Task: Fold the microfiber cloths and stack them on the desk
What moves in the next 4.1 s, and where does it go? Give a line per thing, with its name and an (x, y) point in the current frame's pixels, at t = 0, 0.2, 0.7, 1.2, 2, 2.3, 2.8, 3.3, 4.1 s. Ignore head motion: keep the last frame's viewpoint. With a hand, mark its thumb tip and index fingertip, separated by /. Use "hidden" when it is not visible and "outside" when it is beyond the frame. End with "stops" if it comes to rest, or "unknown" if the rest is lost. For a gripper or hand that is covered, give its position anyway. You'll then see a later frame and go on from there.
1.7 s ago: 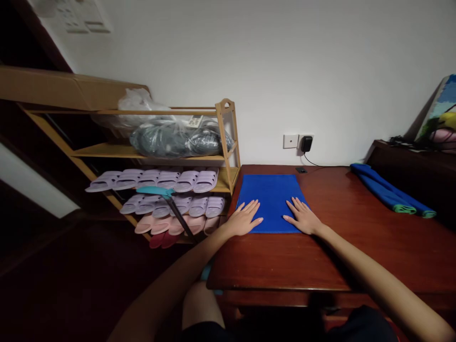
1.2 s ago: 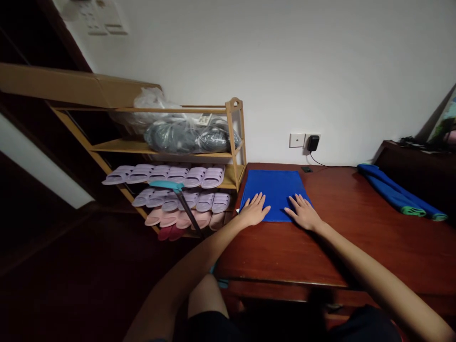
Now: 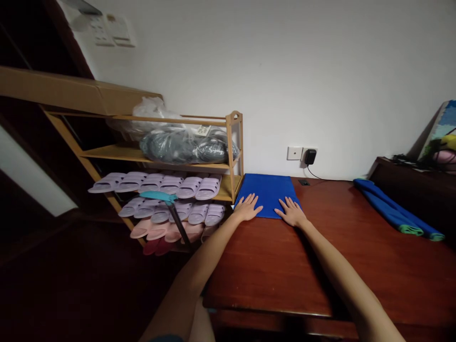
blue cloth with green trim: (405, 212) (405, 212) (405, 212) (405, 212) (405, 212) (405, 212) (400, 211) (382, 215) (342, 225)

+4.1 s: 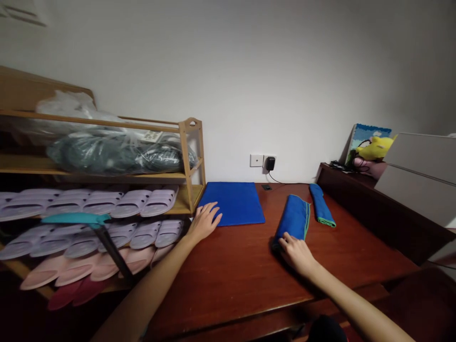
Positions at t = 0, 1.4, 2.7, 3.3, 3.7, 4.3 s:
blue cloth with green trim: (293, 223) (277, 258) (262, 279) (273, 280) (291, 283) (293, 261)
left hand: (220, 214)/(221, 209) (275, 332)/(282, 292) (191, 300)/(217, 276) (225, 341)/(245, 304) (262, 333)/(275, 318) (300, 319)/(305, 302)
right hand: (282, 248)/(281, 248) (306, 236)/(300, 224) (328, 299)/(318, 286) (323, 250)/(318, 248) (325, 238)/(322, 241) (290, 217)/(290, 210)

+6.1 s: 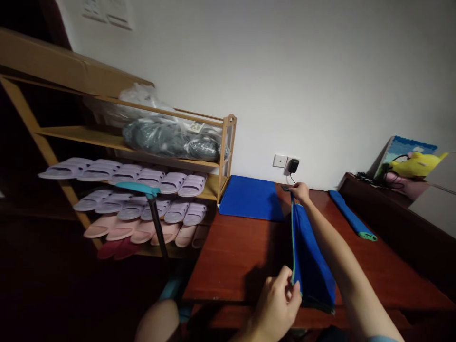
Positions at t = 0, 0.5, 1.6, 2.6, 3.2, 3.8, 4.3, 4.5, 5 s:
blue cloth with green trim: (311, 256) (293, 251) (302, 263) (303, 263) (303, 262) (294, 259) (283, 262) (282, 260) (280, 256)
left hand: (296, 286)/(295, 291) (273, 263)/(275, 266) unknown
right hand: (289, 189)/(291, 191) (291, 205)/(293, 206) (330, 235)/(329, 226) (335, 232)/(335, 224) (339, 233)/(339, 224) (339, 234)/(339, 225) (334, 231)/(334, 224) (329, 228)/(329, 221) (328, 224)/(328, 217)

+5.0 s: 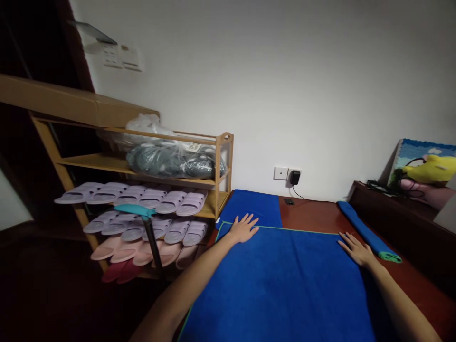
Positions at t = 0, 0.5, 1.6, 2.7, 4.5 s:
blue cloth with green trim: (285, 282) (286, 284) (285, 273) (279, 273) (289, 280)
left hand: (259, 227)/(259, 219) (257, 229)/(257, 221) (226, 214)/(225, 217) (228, 213)/(234, 210) (211, 310)/(220, 276)
right hand: (340, 242)/(340, 233) (341, 243)/(341, 233) (356, 233)/(358, 234) (344, 224)/(349, 222) outside

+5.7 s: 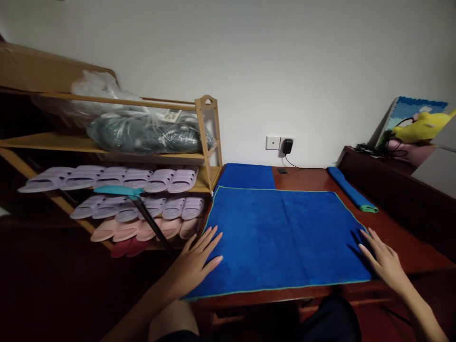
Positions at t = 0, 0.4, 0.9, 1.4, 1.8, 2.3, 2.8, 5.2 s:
blue cloth with green trim: (284, 237) (288, 238) (292, 236) (291, 235) (292, 235) (293, 232) (299, 239) (291, 301)
left hand: (219, 258)/(225, 234) (268, 194)/(269, 192) (286, 192)/(284, 189) (284, 189)/(281, 190) (283, 185)/(284, 183) (275, 169)/(276, 168) (265, 160)/(267, 154) (179, 247)/(182, 249)
right hand: (363, 251)/(361, 236) (333, 303)/(329, 319) (309, 285)/(304, 303) (306, 285)/(303, 306) (306, 288)/(308, 297) (328, 291)/(332, 292) (391, 272)/(396, 267) (403, 241)/(403, 243)

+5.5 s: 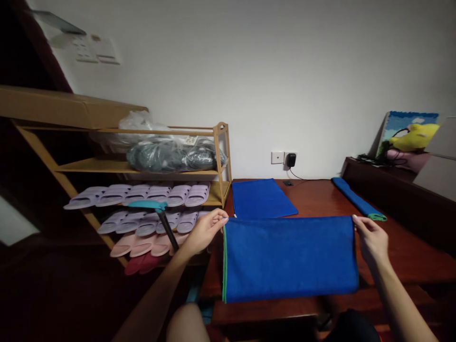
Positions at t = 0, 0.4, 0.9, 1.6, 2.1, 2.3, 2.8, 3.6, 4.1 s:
blue cloth with green trim: (291, 259) (288, 263) (282, 258) (277, 255) (277, 250) (278, 247) (274, 245) stops
left hand: (229, 219)/(229, 221) (238, 213)/(239, 215) (239, 211)/(240, 212) (232, 208)/(237, 207) (233, 199)/(235, 201) (235, 199)/(236, 201) (267, 215)/(267, 206) (256, 221)/(255, 208) (250, 275)/(254, 246)
right hand: (353, 217)/(354, 219) (326, 213)/(332, 220) (320, 214)/(326, 221) (315, 208)/(320, 215) (314, 204)/(321, 212) (313, 202)/(318, 209) (270, 214)/(273, 205) (294, 221)/(297, 210) (305, 277)/(299, 249)

